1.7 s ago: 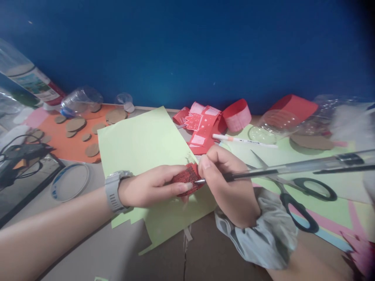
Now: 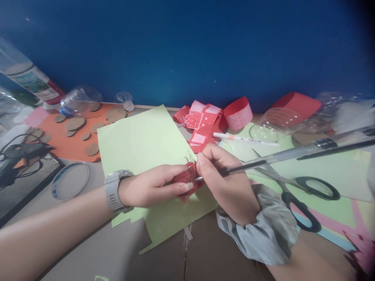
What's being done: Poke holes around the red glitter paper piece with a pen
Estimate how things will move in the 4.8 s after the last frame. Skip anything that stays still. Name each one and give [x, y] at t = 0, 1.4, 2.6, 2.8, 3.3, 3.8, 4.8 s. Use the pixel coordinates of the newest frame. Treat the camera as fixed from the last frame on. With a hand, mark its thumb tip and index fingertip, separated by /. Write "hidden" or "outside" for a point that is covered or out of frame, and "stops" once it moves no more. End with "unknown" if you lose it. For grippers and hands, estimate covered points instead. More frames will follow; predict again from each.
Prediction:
clear pen with black grip: [281, 155] [279, 159] [272, 165] [272, 164] [274, 164] [282, 157] [284, 156]

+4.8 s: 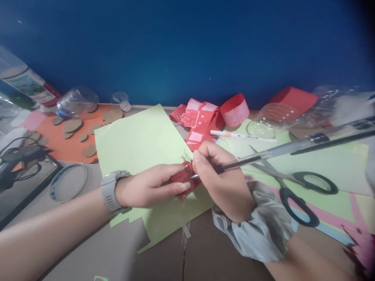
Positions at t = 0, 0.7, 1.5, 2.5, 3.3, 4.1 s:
clear pen with black grip: [278, 151] [278, 151] [280, 153] [281, 158] [279, 159] [275, 160]
left hand: [190, 185]/[186, 192] [190, 185]/[185, 194] [190, 184]/[186, 195] [188, 185]/[188, 196] [187, 187]/[195, 193] [188, 186]/[186, 196]
right hand: [194, 156]/[208, 170] [194, 155]/[207, 170] [196, 152]/[205, 171] [196, 159]/[204, 172] stops

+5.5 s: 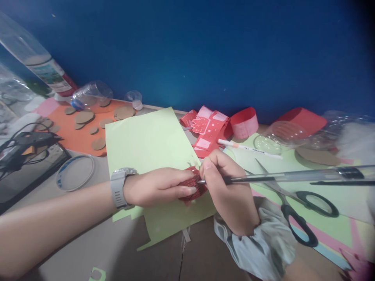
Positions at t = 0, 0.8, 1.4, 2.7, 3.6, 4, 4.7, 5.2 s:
clear pen with black grip: [284, 177] [305, 180] [293, 192] [283, 183] [298, 182] [298, 182] [289, 185] [287, 182]
left hand: [196, 190]/[190, 201] [194, 180]/[195, 192] [195, 181]/[193, 195] [195, 182]/[194, 195] [194, 182]/[199, 192] [195, 182]/[198, 192] [195, 182]/[194, 196] [195, 182]/[191, 196]

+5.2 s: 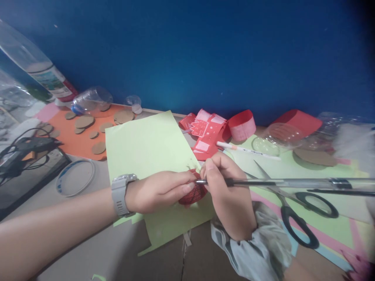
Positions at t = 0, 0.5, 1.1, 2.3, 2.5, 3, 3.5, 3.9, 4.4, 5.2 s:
clear pen with black grip: [284, 183] [282, 184] [280, 186] [301, 217] [292, 205] [290, 198] [289, 197] [287, 194] [285, 193] [296, 194]
left hand: [195, 185]/[191, 199] [195, 186]/[192, 200] [196, 187]/[191, 199] [197, 188]/[199, 195] [198, 189]/[197, 199] [196, 189]/[195, 198] [196, 189]/[195, 198] [196, 189]/[196, 198] [197, 189]/[195, 199] [196, 183]/[196, 195]
right hand: [208, 162]/[210, 180] [208, 161]/[210, 179] [208, 163]/[210, 180] [216, 166]/[216, 190] [208, 164]/[210, 184] [211, 162]/[211, 181] [209, 163]/[211, 180] [208, 163]/[213, 182] [209, 163]/[212, 181] [218, 160]/[219, 179]

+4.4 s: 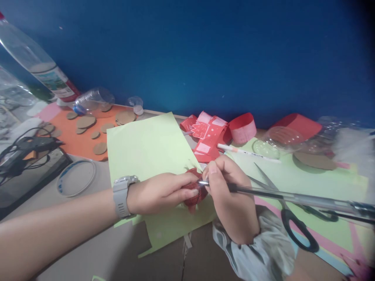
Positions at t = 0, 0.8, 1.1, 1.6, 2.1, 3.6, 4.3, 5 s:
clear pen with black grip: [286, 197] [297, 198] [303, 198] [293, 198] [285, 195] [281, 192] [293, 191] [290, 196]
left hand: [198, 191]/[196, 202] [197, 186]/[197, 197] [197, 183]/[200, 198] [197, 187]/[198, 199] stops
right hand: [210, 165]/[213, 183] [219, 162]/[221, 182] [220, 161]/[221, 180] [210, 166]/[215, 185] stops

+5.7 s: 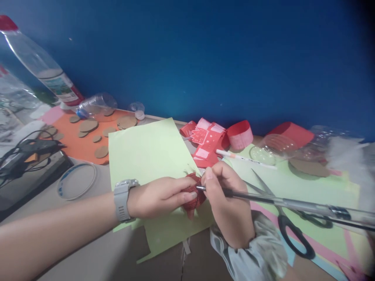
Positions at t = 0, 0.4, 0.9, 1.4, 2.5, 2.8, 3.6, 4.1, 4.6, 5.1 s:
clear pen with black grip: [284, 202] [288, 200] [288, 200] [287, 203] [280, 207] [278, 207] [275, 205] [284, 201] [282, 205] [281, 203]

